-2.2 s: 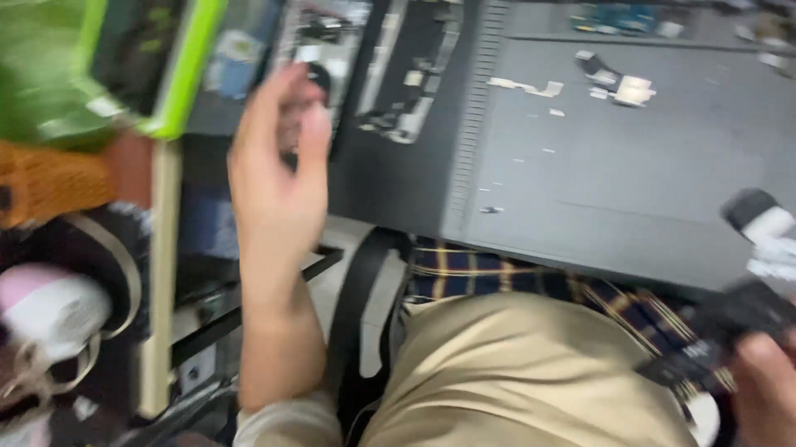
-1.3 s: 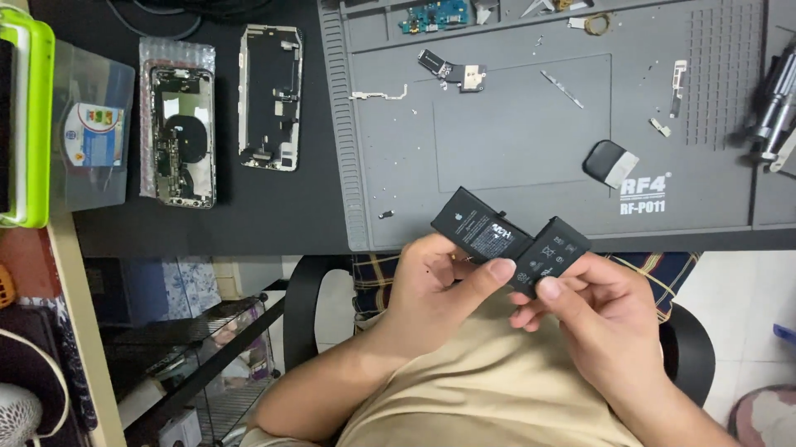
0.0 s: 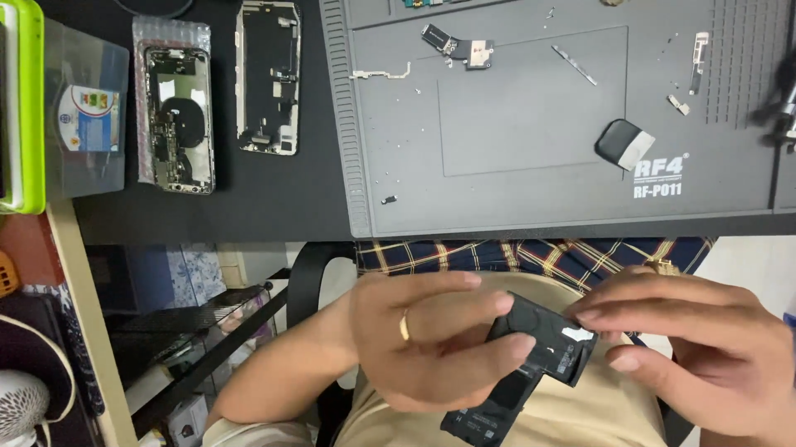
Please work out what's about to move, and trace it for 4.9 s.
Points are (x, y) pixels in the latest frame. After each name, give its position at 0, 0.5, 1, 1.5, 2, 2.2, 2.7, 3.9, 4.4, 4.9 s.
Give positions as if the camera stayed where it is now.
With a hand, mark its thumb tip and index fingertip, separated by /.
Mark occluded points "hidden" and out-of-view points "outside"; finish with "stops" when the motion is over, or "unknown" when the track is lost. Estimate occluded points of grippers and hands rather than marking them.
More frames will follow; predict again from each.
black L-shaped phone battery: (522, 368) (508, 367) (522, 328) (543, 326) (553, 322) (549, 306) (486, 293) (522, 287) (500, 285) (511, 298)
left hand: (479, 342)/(522, 340) (508, 335)/(503, 333) (517, 335)/(500, 328) (542, 349)/(528, 349) (553, 346)/(551, 345) (552, 331)/(555, 327) (497, 327)/(503, 332) (509, 306)/(532, 331) (491, 304)/(505, 330) (504, 327)/(510, 346)
right hand: (610, 355)/(585, 322) (595, 343)/(572, 325) (565, 364)/(557, 367) (579, 375)/(563, 382) (562, 349)/(534, 345) (553, 339)/(527, 335) (549, 324)/(537, 324) (561, 337)/(572, 365) (574, 334)/(533, 327) (576, 349)/(565, 353)

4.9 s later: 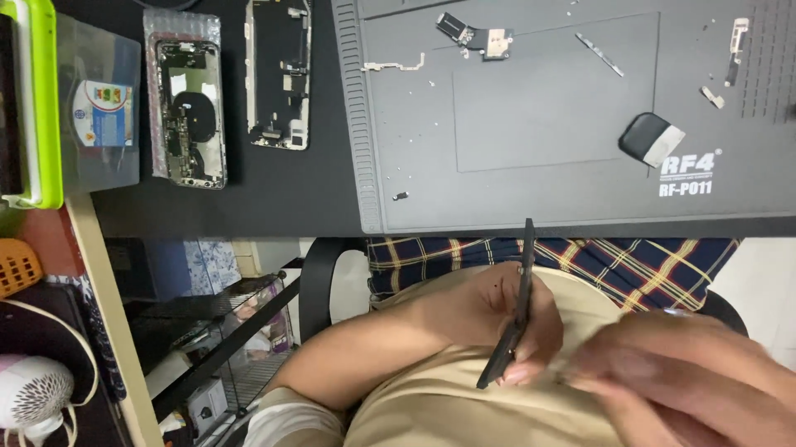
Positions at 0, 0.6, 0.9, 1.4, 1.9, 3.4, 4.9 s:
black L-shaped phone battery: (521, 307) (538, 308) (518, 292) (519, 293) (504, 292) (525, 214) (545, 150)
left hand: (513, 337)/(520, 355) (527, 330)/(558, 335) (532, 333)/(529, 331) (550, 330)/(586, 284) (529, 320)/(564, 299) (516, 247)/(515, 286) (475, 146)/(524, 121)
right hand: (589, 361)/(577, 364) (580, 339)/(587, 356) (561, 353)/(559, 366) (551, 327)/(548, 340) (642, 340)/(628, 347) (593, 314)/(582, 349) (571, 320)/(548, 348)

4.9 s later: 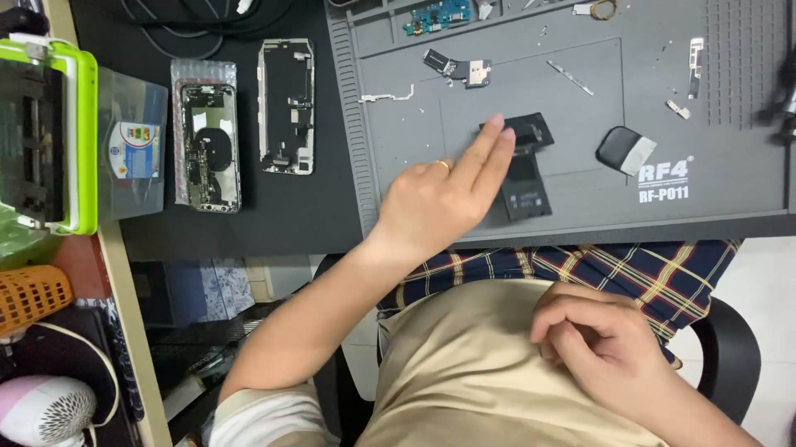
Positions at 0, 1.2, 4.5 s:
black L-shaped phone battery: (522, 161) (492, 154) (572, 192)
left hand: (459, 161)/(502, 136) (456, 304)/(461, 296) (572, 196)/(563, 160)
right hand: (560, 320)/(539, 347) (486, 293)/(476, 309) outside/(784, 310)

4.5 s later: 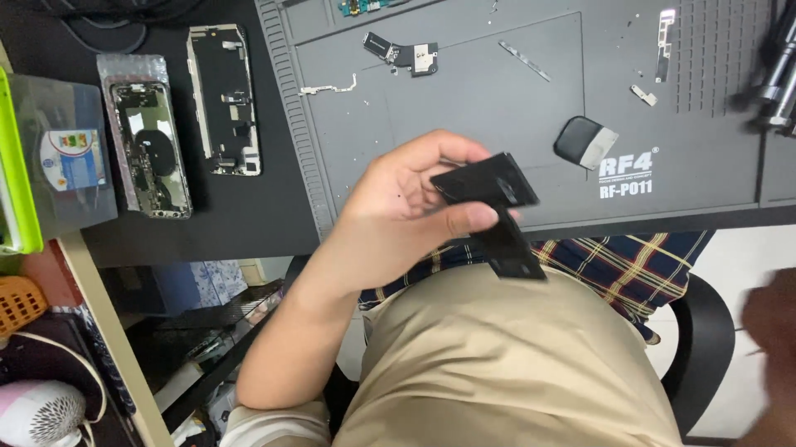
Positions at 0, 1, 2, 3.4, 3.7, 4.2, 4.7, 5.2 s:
black L-shaped phone battery: (496, 209) (492, 213) (470, 192) (455, 189) (457, 188) (459, 189) (460, 187) (454, 188)
slim metal pry tool with rounded tip: hidden hidden (556, 215) (512, 209) (504, 197) (501, 220) (539, 217) (506, 188)
left hand: (494, 215)/(489, 171) (499, 218)/(500, 177) (493, 263)/(476, 198) (478, 249)/(462, 187) (478, 244)/(466, 182) (476, 243)/(472, 183) (489, 238)/(477, 191) (474, 212)/(470, 190)
right hand: outside/(741, 307) (590, 337)/(566, 322) (585, 247)/(552, 203) (537, 253)/(516, 207) (524, 240)/(509, 193) (517, 268)/(503, 220) (567, 258)/(546, 216) (602, 196)/(513, 184)

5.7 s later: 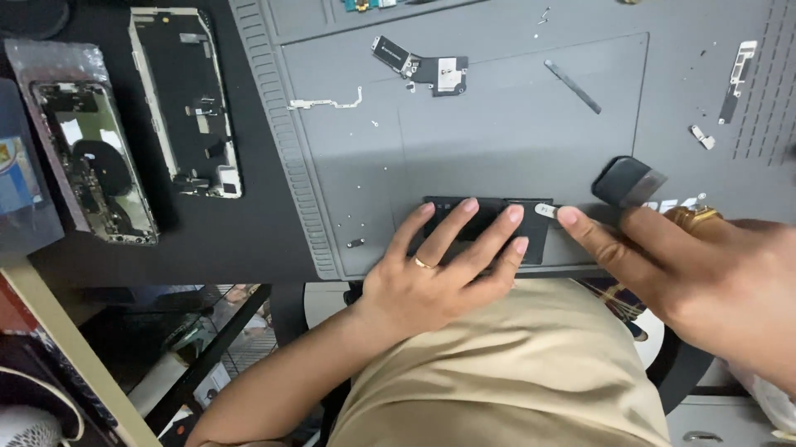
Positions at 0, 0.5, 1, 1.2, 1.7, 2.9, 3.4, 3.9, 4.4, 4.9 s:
slim metal pry tool with rounded tip: (556, 215) (558, 229) (555, 251) (553, 253) (536, 258) (538, 242) (538, 203) (533, 234) (547, 231) (546, 232)
left hand: (517, 258)/(518, 240) (525, 286)/(514, 215) (526, 289)/(514, 214) (529, 287)/(515, 214) (528, 287)/(513, 226) (502, 278)/(495, 259) (498, 275)/(496, 260) (494, 276)/(491, 259) (501, 266)/(498, 255) (516, 292)/(516, 246)
right hand: (657, 232)/(568, 211) (612, 263)/(574, 228) (589, 303)/(569, 252) (593, 300)/(563, 257) (640, 265)/(546, 254) (542, 224)/(622, 224) (538, 185)/(586, 163) (522, 207)/(594, 202) (545, 229)/(614, 209) (554, 217)/(628, 225)

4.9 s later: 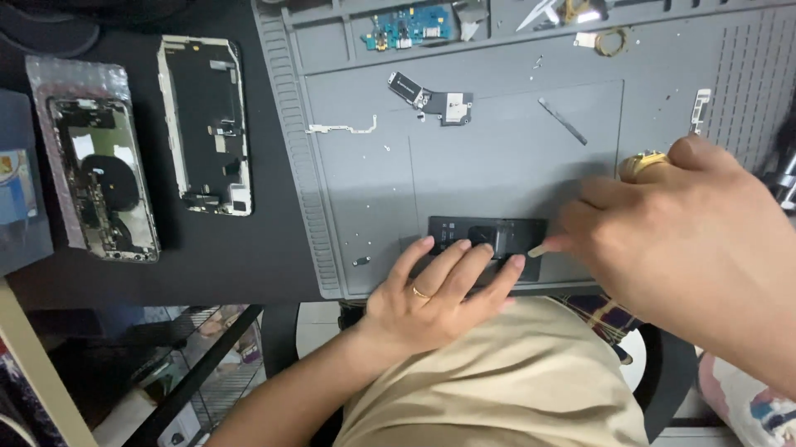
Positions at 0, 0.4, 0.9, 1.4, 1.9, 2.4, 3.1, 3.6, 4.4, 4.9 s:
slim metal pry tool with rounded tip: (541, 248) (538, 265) (535, 267) (554, 235) (536, 267) (546, 249) (540, 252) (534, 263) (542, 257) (605, 255)
left hand: (518, 302)/(517, 259) (519, 304)/(514, 248) (522, 301)/(515, 251) (521, 303)/(515, 261) (508, 304)/(511, 270) (507, 303)/(509, 270) (520, 278)/(523, 272) (527, 289)/(536, 267) (520, 286)/(529, 264) (535, 308)/(525, 247)
right hand: (548, 234)/(613, 241) (544, 258)/(612, 255) (540, 253)/(609, 262) (552, 214)/(631, 226) (542, 253)/(610, 263) (549, 213)/(617, 235) (621, 321)/(559, 262) (617, 319)/(552, 267) (627, 302)/(556, 258) (643, 300)/(615, 257)

